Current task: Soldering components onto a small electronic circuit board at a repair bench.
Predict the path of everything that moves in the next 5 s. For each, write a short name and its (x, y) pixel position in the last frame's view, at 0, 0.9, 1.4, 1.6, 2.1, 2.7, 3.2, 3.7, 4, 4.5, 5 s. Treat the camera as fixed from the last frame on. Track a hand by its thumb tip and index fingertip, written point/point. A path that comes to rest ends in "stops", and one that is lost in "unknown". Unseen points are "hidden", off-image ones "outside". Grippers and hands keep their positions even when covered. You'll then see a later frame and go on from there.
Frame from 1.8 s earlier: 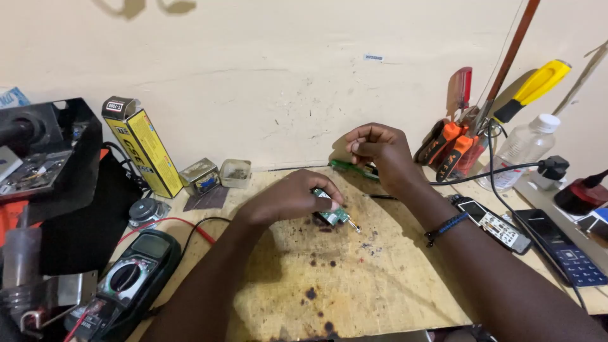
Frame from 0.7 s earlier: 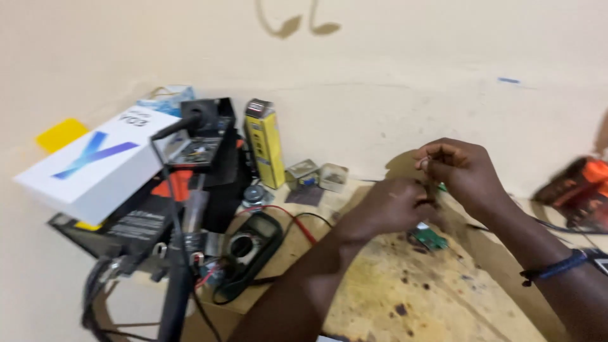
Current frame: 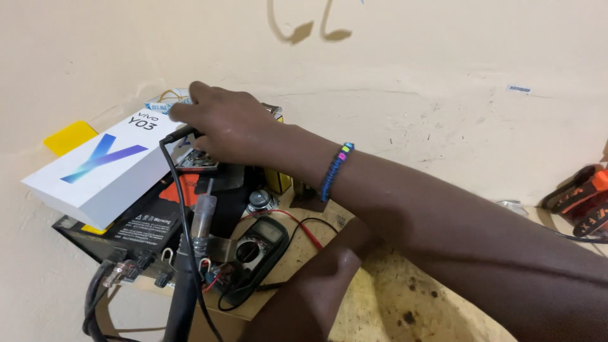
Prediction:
small green circuit board: (433, 248) (433, 248) (433, 248) (433, 248) (433, 248) (433, 248) (439, 245) (422, 237) (417, 232) stops
black corded soldering iron: (186, 130) (480, 70) (500, 171) (505, 172) (503, 171) (494, 172) (513, 172) (507, 178) (514, 175) (495, 182) (491, 185)
left hand: (417, 205)/(411, 199) (382, 184)/(375, 198) (338, 226)/(335, 215) (335, 224)/(331, 208) (333, 227)/(339, 218) (412, 228)/(421, 225) (445, 266)/(443, 245) (430, 226)/(433, 228) (413, 228)/(413, 223) (421, 225)/(423, 224) (416, 225)/(414, 225)
right hand: (201, 141)/(174, 110) (516, 30)/(513, 36) (500, 150)/(500, 142) (504, 148)/(501, 149) (500, 150)/(505, 152) (472, 167)/(503, 161) (498, 159)/(528, 161) (493, 166)/(519, 161) (510, 164)/(531, 155) (480, 178)/(500, 164) (478, 182)/(496, 168)

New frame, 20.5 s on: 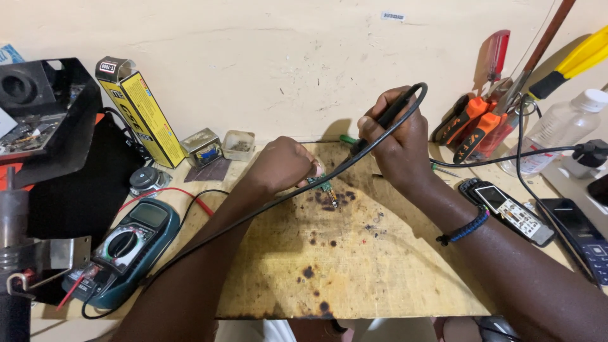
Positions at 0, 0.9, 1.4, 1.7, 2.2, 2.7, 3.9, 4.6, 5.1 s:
right hand: (363, 116)/(376, 108) (361, 115)/(374, 109) (359, 118)/(373, 109) (359, 118)/(373, 109) (362, 117)/(374, 110) (364, 113)/(378, 106) (352, 122)/(365, 113) stops

